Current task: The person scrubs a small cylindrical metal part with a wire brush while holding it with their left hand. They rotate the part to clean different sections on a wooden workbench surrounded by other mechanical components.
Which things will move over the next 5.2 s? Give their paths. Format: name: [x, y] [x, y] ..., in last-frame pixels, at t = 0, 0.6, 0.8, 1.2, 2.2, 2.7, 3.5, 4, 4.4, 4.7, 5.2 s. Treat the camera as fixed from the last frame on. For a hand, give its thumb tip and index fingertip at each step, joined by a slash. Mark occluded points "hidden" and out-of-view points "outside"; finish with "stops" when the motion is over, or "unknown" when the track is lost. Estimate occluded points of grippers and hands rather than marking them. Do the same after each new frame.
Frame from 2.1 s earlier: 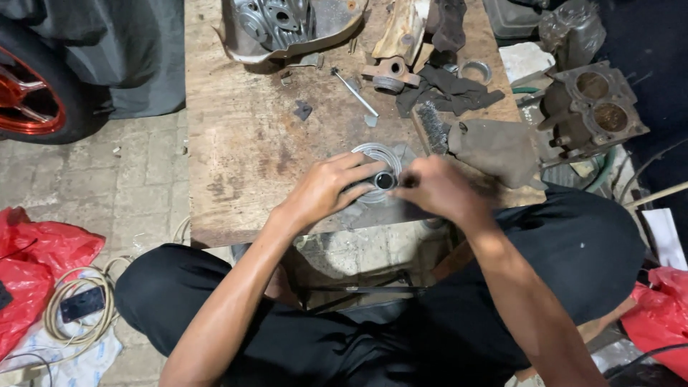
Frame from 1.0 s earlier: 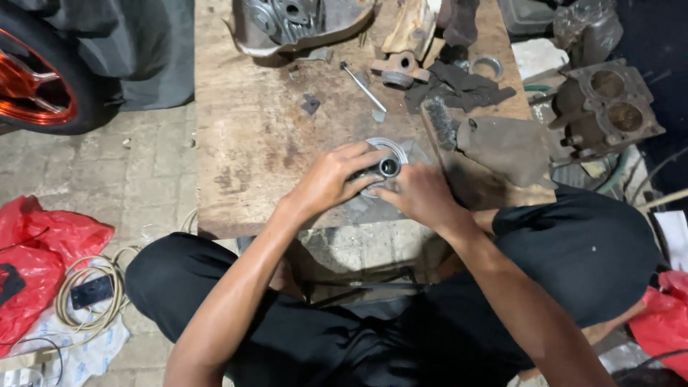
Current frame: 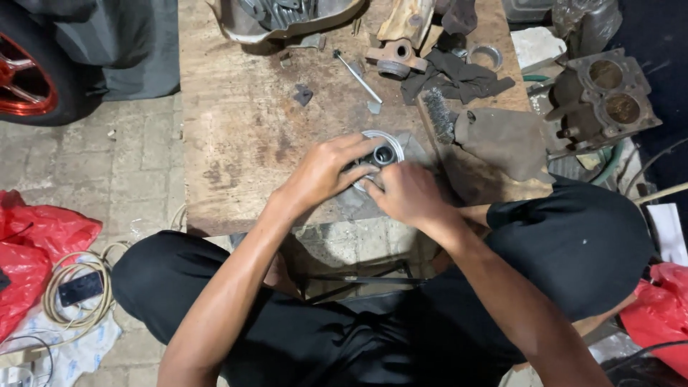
right hand: [365, 188]/[387, 195] [368, 186]/[392, 190] [378, 186]/[399, 191] [377, 185]/[400, 193] [367, 184]/[387, 189] [367, 189]/[386, 195] [371, 188]/[393, 190] [381, 187]/[396, 178] [385, 183]/[405, 194] [390, 180]/[403, 179] [377, 188]/[394, 179]

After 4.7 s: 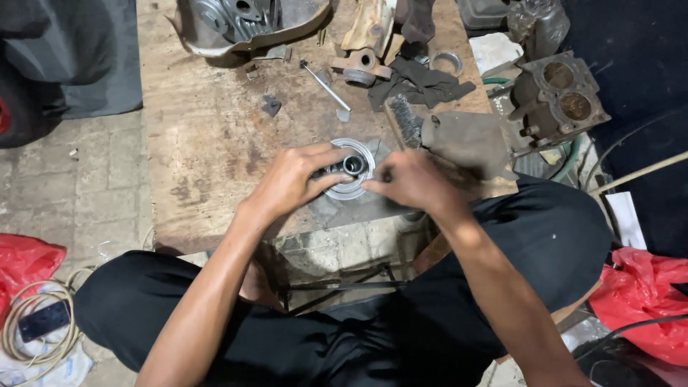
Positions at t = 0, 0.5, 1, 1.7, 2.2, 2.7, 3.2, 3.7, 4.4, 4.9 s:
small dark abrasive piece: [384, 175] [372, 184] hidden hidden [386, 172] [383, 173] [382, 175] [382, 174] [382, 174] hidden
right hand: [366, 186]/[379, 185] [354, 195]/[371, 185] [343, 200]/[362, 203] [359, 193]/[379, 198] [366, 192]/[388, 183] [365, 189]/[384, 182] [366, 192]/[382, 178] [354, 197]/[373, 186] [367, 194]/[383, 183] [355, 201]/[371, 198]

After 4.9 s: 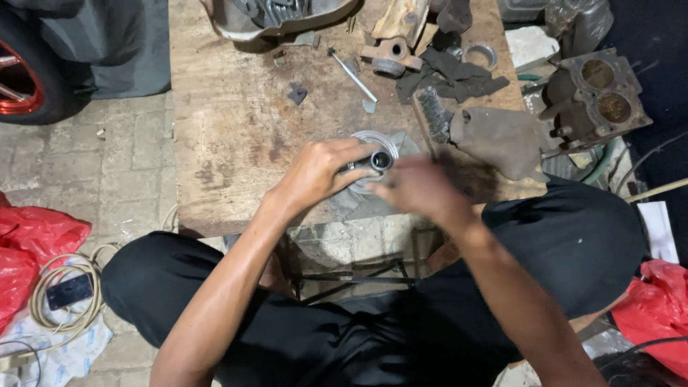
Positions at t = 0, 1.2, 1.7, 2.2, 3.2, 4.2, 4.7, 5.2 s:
small dark abrasive piece: hidden hidden hidden hidden [438, 163] [413, 176] [409, 176] [389, 177]
left hand: [370, 172]/[378, 151] [369, 169]/[377, 150] [369, 169]/[376, 150] [370, 171]/[378, 150] [370, 173]/[377, 153] [368, 160]/[373, 135] [369, 164]/[376, 140] [370, 167]/[376, 147]
right hand: [376, 193]/[392, 191] [383, 185]/[405, 185] [372, 193]/[393, 196] [364, 195]/[392, 206] [413, 151]/[428, 175] [395, 167]/[399, 177] [391, 175]/[397, 178] [374, 188]/[387, 179]

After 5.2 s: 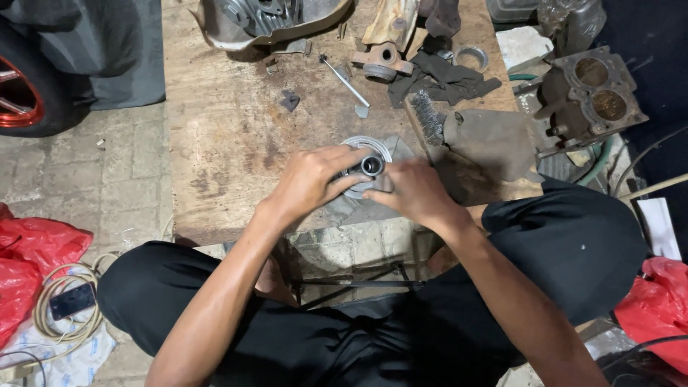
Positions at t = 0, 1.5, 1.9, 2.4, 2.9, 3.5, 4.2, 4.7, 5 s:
small dark abrasive piece: [383, 184] [395, 182] [401, 177] [402, 174] [393, 179] hidden hidden hidden hidden
right hand: [368, 196]/[381, 187] [374, 196]/[398, 191] [377, 194]/[398, 188] [379, 194]/[397, 181] [379, 198]/[387, 188] [357, 198]/[387, 188] [365, 200]/[389, 201] [353, 198]/[380, 196] [362, 194]/[391, 195]

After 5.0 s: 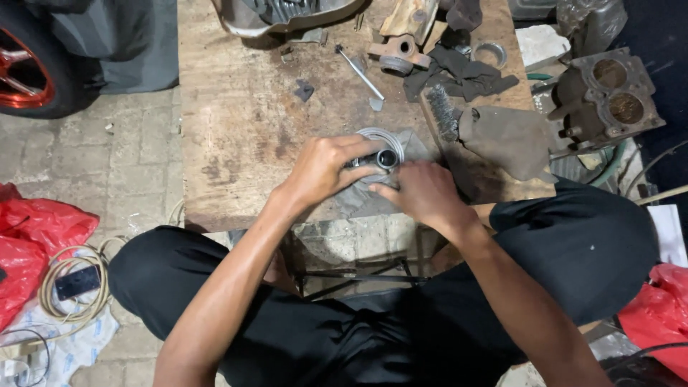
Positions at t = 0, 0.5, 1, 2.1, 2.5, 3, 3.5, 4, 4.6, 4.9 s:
small dark abrasive piece: hidden hidden hidden hidden hidden hidden hidden hidden [412, 164] [410, 178]
right hand: [373, 185]/[402, 188] [379, 189]/[401, 182] [371, 188]/[387, 185] [378, 186]/[397, 186] [376, 187]/[400, 178] [375, 188]/[400, 177] [372, 186]/[389, 177] [375, 186]/[397, 173] [391, 176]/[406, 173] [390, 179]/[399, 183]

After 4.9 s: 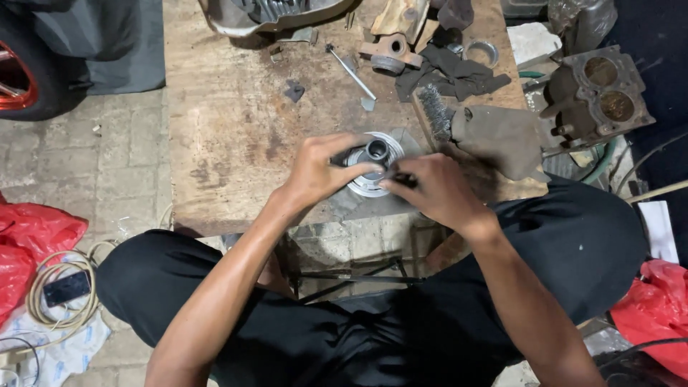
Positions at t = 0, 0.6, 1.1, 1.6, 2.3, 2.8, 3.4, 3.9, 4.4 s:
small dark abrasive piece: [403, 178] [407, 179] [410, 174] [413, 168] [400, 180] [396, 179] [400, 181] [390, 191] [393, 185]
left hand: [376, 168]/[375, 142] [381, 171]/[389, 148] [379, 173]/[385, 149] [377, 170]/[382, 146] [380, 174]/[384, 153] [370, 176]/[378, 152] [376, 176]/[392, 156] [375, 174]/[387, 156] [377, 174]/[385, 158]
right hand: [383, 180]/[392, 184] [393, 186]/[399, 179] [387, 186]/[400, 172] [391, 188]/[408, 174] [377, 194]/[401, 192] [375, 183]/[399, 188] [381, 181]/[396, 187] [373, 201]/[390, 206] [370, 183]/[402, 199]

